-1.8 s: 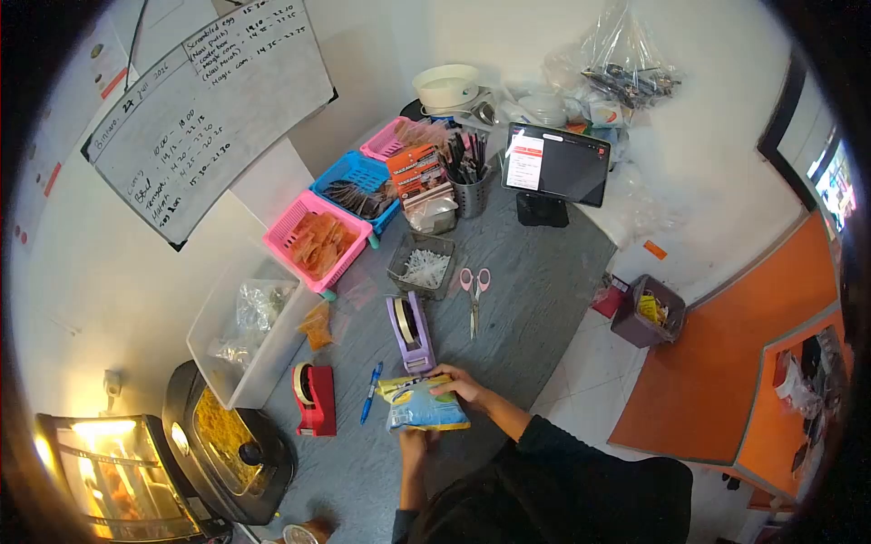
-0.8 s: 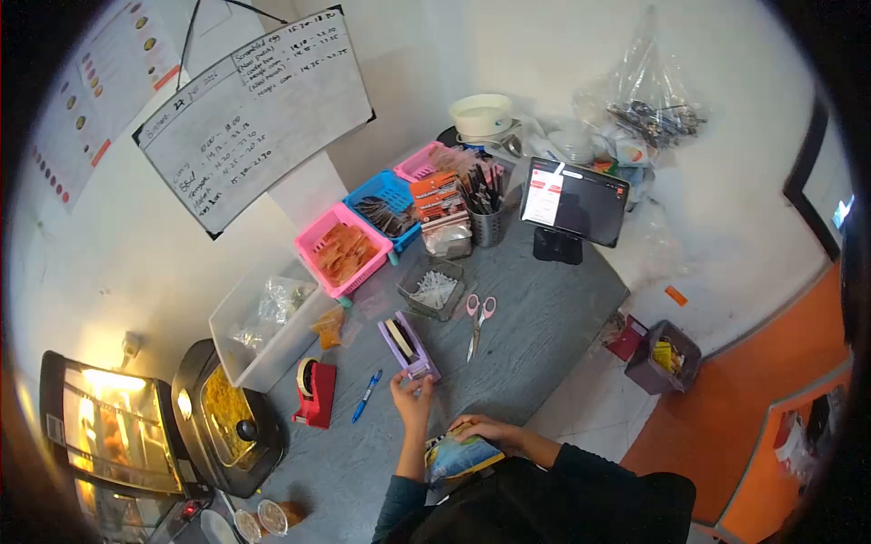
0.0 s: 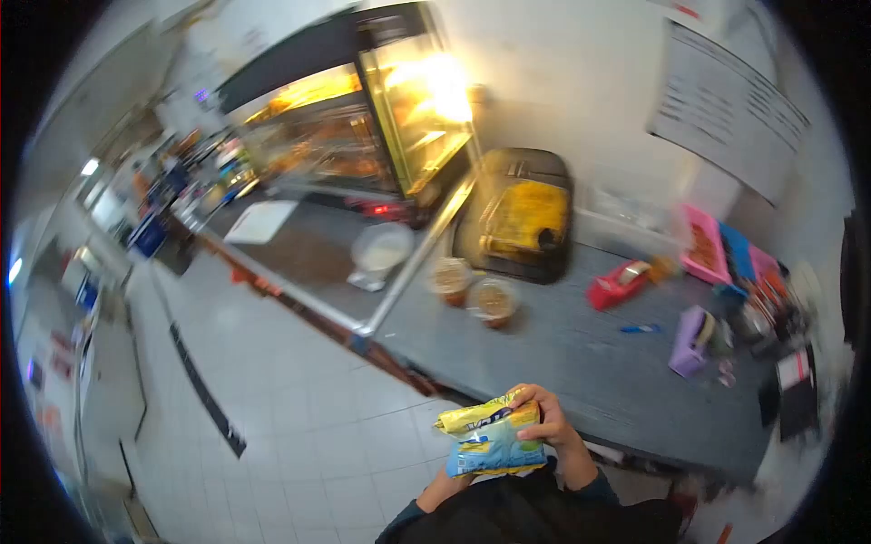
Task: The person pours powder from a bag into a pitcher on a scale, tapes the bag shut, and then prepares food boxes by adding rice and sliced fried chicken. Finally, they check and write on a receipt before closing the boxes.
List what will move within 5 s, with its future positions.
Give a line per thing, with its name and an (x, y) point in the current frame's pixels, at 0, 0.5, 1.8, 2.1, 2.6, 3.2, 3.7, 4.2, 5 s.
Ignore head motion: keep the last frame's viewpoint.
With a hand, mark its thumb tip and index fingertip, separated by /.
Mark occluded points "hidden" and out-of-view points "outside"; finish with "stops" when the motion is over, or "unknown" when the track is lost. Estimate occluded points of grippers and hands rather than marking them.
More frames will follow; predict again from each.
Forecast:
blue and yellow powder bag: (493, 435) (239, 382) (142, 284) (134, 277) (143, 240) (153, 223) (167, 202) (189, 158) (208, 150)
left hand: (458, 417)/(476, 413) (200, 405)/(230, 380) (133, 284)/(139, 286) (127, 278)/(133, 281) (139, 238)/(140, 240) (149, 226)/(151, 227) (164, 202)/(169, 204) (188, 161)/(190, 158) (194, 155)/(196, 154)
right hand: (517, 438)/(514, 408) (243, 382)/(249, 357) (142, 286)/(145, 279) (133, 278)/(136, 272) (140, 246)/(143, 243) (152, 222)/(155, 221) (163, 199)/(169, 198) (179, 190)/(181, 190) (178, 191)/(180, 190)

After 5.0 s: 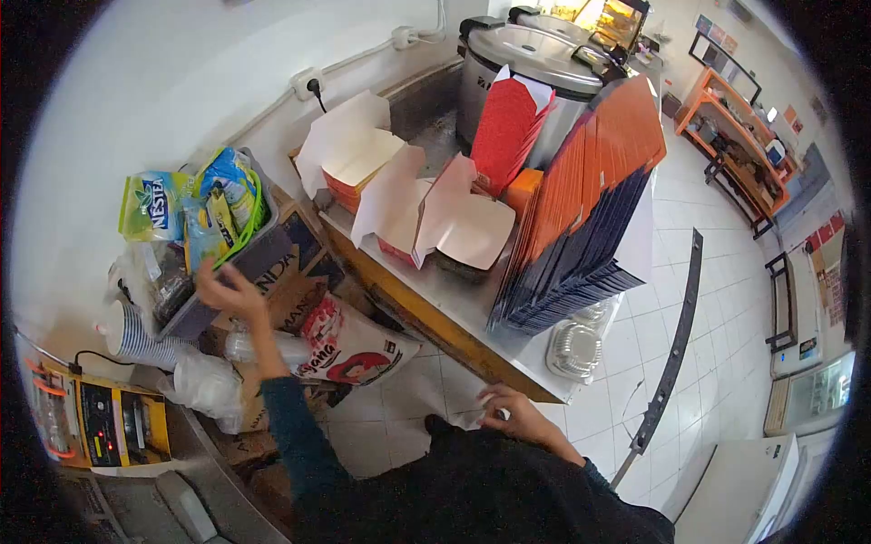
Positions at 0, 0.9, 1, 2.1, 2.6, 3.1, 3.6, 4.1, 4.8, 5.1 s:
navy blue food box: hidden (611, 225) (611, 225) (772, 178) (665, 187) (629, 195) (701, 172) (707, 159) (699, 136) (693, 102)
orange, green and white food box: (578, 226) (578, 226) (578, 226) (578, 226) (579, 207) (602, 130) (667, 165) (708, 149) (691, 117) (683, 94)
left hand: (225, 261)/(212, 255) (476, 238)/(467, 218) (530, 312)/(521, 306) (627, 283)/(628, 278) (606, 219)/(593, 210) (626, 145)/(618, 135) (671, 145)/(658, 146) (698, 131)/(697, 136) (684, 101)/(685, 105) (673, 82)/(671, 84)
right hand: (483, 424)/(480, 408) (618, 378)/(618, 372) (657, 316)/(664, 298) (785, 174)/(774, 151) (637, 218)/(625, 202) (611, 238)/(597, 230) (704, 187)/(692, 169) (709, 164)/(708, 160) (699, 134)/(698, 135) (691, 103)/(691, 102)

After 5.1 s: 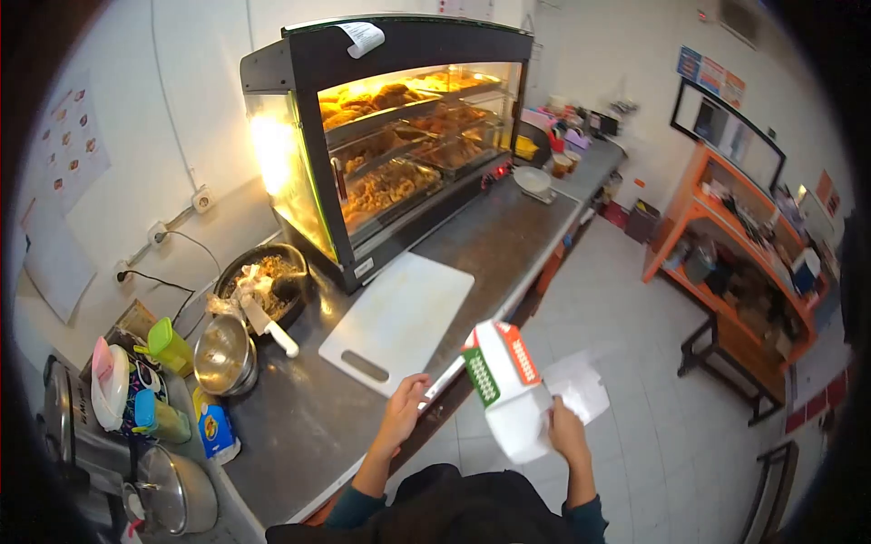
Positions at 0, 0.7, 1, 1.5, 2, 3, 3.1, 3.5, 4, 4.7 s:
navy blue food box: (577, 390) (493, 207) (492, 199) stops
orange, green and white food box: (509, 388) (456, 227) (462, 232) stops
paper receipt: (361, 38) (361, 38) (363, 38) (349, 56) (345, 52) (363, 41) stops
left hand: (417, 383)/(427, 378) (384, 163)/(365, 147) (371, 66)/(357, 43) (354, 82)/(331, 73) (351, 80)/(340, 77) (374, 159)/(364, 150) (375, 195)/(366, 185) (327, 518)/(304, 514) outside unknown
right hand: (550, 413)/(555, 401) (477, 234)/(481, 218) (453, 91)/(445, 78) (357, 25)/(350, 19) (352, 30)/(350, 24) (356, 76)/(363, 19) (361, 88)/(375, 21) (332, 421)/(305, 405) outside unknown

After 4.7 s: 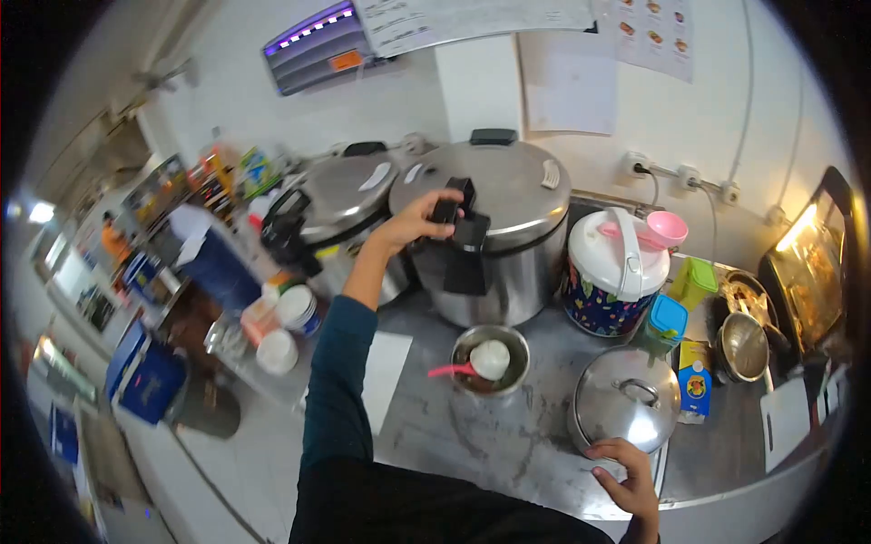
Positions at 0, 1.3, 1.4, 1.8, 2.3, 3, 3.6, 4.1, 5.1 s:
paper-wrapped rice portion: hidden hidden hidden (587, 503) outside hidden (823, 397) hidden hidden

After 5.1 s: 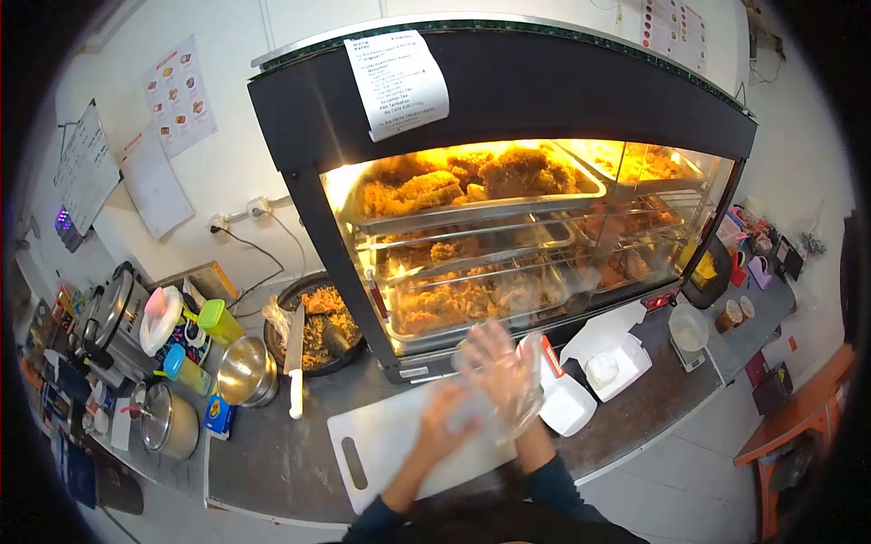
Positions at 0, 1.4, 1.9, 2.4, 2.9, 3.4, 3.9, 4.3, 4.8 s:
sliding glass warmer door: (470, 245) (647, 217) (649, 216) (632, 206) (580, 219) (474, 237) (457, 291) stops
fried chicken fillet: hidden hidden hidden (452, 174) (631, 373) (480, 423) (470, 413) (472, 421) (444, 446)
fried chicken fillet: hidden hidden hidden hidden (568, 332) (458, 434) (400, 435) stops
white-handled kitchen knife: (295, 360) (295, 360) (295, 360) (295, 360) (295, 360) (295, 360) (295, 356) (402, 457) (405, 445)
left hand: (475, 414)/(460, 399) (575, 286)/(570, 266) (578, 290)/(574, 272) (558, 290)/(554, 287) (488, 305)/(489, 298) (382, 321)/(375, 327) (307, 390)/(290, 379) (403, 494)/(401, 494) (388, 486)/(385, 476)
right hand: (537, 339)/(491, 322) (440, 110)/(448, 89) (405, 143)/(405, 124) (454, 175)/(449, 163) (574, 353)/(591, 322) (463, 420)/(468, 406) (452, 420)/(466, 405) (472, 437)/(486, 396) (447, 458)/(454, 422)

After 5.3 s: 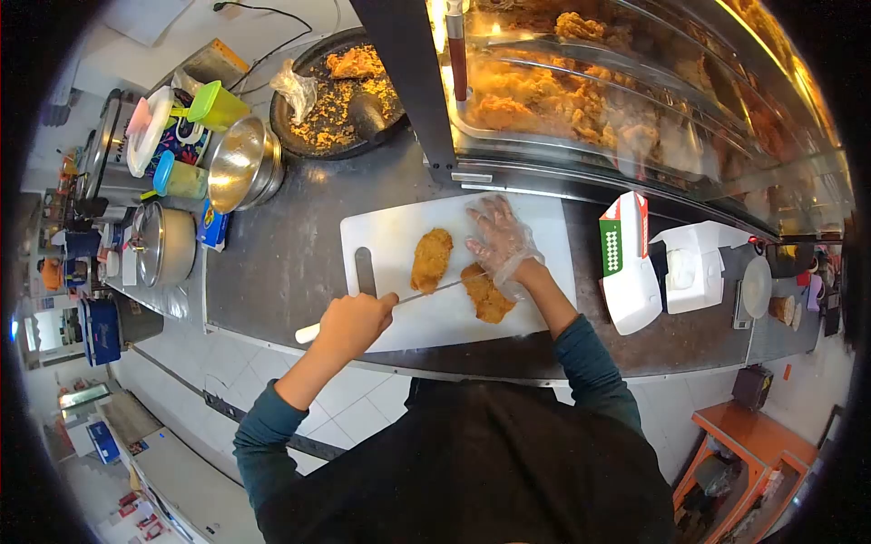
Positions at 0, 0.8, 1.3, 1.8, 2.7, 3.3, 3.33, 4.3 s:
fried chicken fillet: (487, 292) (487, 292) (487, 292) (487, 292) (489, 302) (620, 306) (623, 303) (636, 307)
white-handled kitchen knife: (415, 296) (453, 300) (463, 307) (467, 323) (448, 362) (572, 322) (563, 316) (421, 323)
left hand: (388, 314)/(388, 307) (417, 324)/(414, 316) (427, 335)/(426, 326) (435, 346)/(433, 339) (447, 404)/(449, 409) (540, 369)/(531, 364) (531, 367)/(521, 364) (429, 365)/(427, 368)
right hand: (468, 244)/(472, 209) (495, 242)/(508, 205) (502, 243)/(516, 206) (513, 249)/(530, 211) (497, 341)/(465, 294) (611, 302)/(638, 282) (610, 301)/(637, 281) (694, 319)/(706, 304)

